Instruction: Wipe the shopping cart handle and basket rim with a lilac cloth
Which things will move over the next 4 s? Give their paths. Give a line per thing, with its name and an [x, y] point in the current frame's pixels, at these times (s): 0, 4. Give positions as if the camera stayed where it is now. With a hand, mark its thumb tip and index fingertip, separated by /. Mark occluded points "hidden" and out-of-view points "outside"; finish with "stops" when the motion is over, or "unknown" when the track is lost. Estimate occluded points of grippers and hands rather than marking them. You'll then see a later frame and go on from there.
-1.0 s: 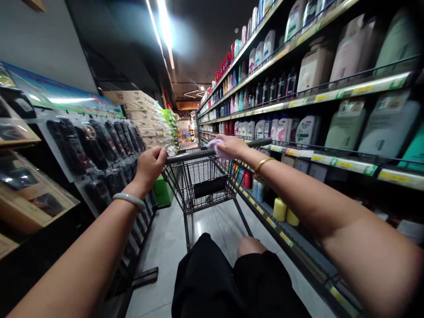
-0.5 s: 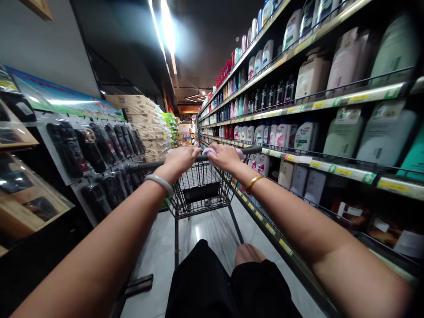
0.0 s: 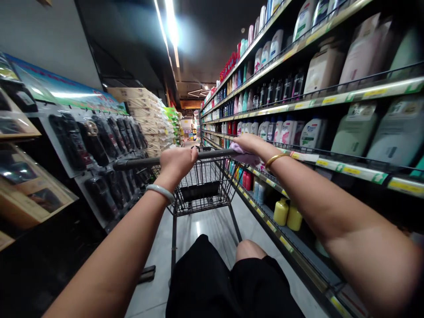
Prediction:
black wire shopping cart: [199, 181] [185, 207]
left hand: [195, 148]/[187, 158] [182, 159]/[180, 169]

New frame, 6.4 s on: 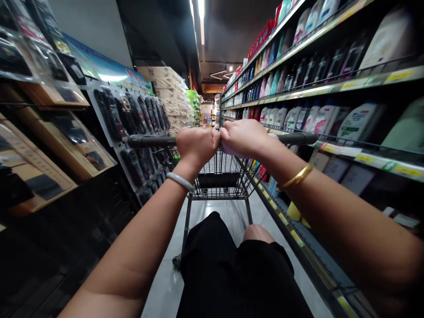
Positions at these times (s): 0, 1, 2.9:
black wire shopping cart: [217, 174] [226, 166] hidden

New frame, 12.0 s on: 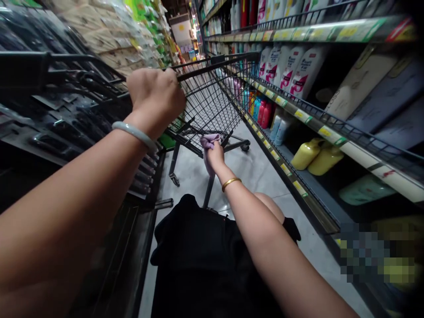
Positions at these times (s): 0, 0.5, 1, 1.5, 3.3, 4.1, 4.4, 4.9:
black wire shopping cart: [189, 110] [173, 110] [166, 116] [170, 121] [126, 138] [125, 142] [132, 138] [134, 146]
lilac cloth: [209, 144] [200, 144] [197, 135] [192, 121] [162, 111] [130, 120] [117, 123] [159, 135]
left hand: [187, 87]/[171, 89] [158, 85]/[150, 98] [144, 95]/[139, 108] [129, 102]/[122, 118] [85, 120]/[97, 138] [79, 121]/[92, 135] [82, 125]/[90, 136] [66, 96]/[86, 103]

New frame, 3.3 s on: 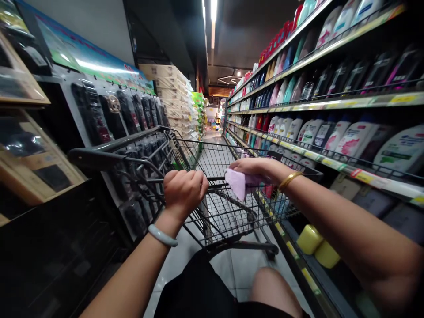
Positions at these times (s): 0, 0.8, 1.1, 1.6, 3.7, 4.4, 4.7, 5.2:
black wire shopping cart: [212, 190] [207, 192] [209, 190] [210, 195] [218, 193] [227, 191] [237, 191] [232, 187]
lilac cloth: [238, 182] [224, 183] [219, 183] [227, 193] hidden [301, 221] [301, 206] [259, 206]
left hand: [204, 177]/[198, 186] [198, 176]/[193, 182] [196, 177]/[189, 182] [208, 167]/[202, 167] [229, 180]/[204, 188] [224, 176]/[207, 178] [257, 175]/[244, 175] [275, 184]/[252, 184]
right hand: [230, 178]/[228, 177] [214, 169]/[217, 172] [201, 174]/[197, 178] [225, 194]/[223, 186] unknown

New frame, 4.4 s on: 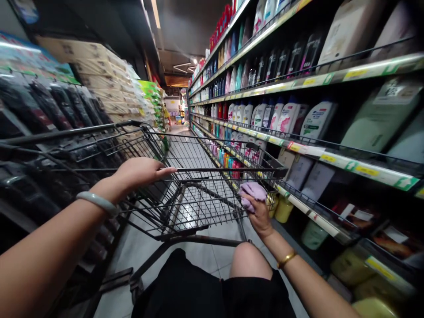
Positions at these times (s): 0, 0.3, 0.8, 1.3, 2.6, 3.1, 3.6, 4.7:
black wire shopping cart: [182, 185] [190, 183] [186, 179] [187, 178] [188, 176] [189, 173] [196, 167] [196, 165]
lilac cloth: [252, 194] [251, 182] [218, 191] [205, 207] [211, 188] [220, 189] [225, 202] [229, 188]
left hand: [175, 170]/[158, 177] [207, 162]/[197, 165] [225, 168]/[208, 172] [226, 167]/[207, 171] [215, 163]/[203, 166] [210, 159]/[203, 163] [227, 159]/[225, 161] [207, 157]/[203, 168]
right hand: [249, 202]/[240, 191] [247, 191]/[242, 181] [214, 201]/[211, 191] [191, 219]/[188, 217] [207, 201]/[201, 198] [213, 202]/[212, 204] [215, 207]/[217, 210] [223, 200]/[221, 201]

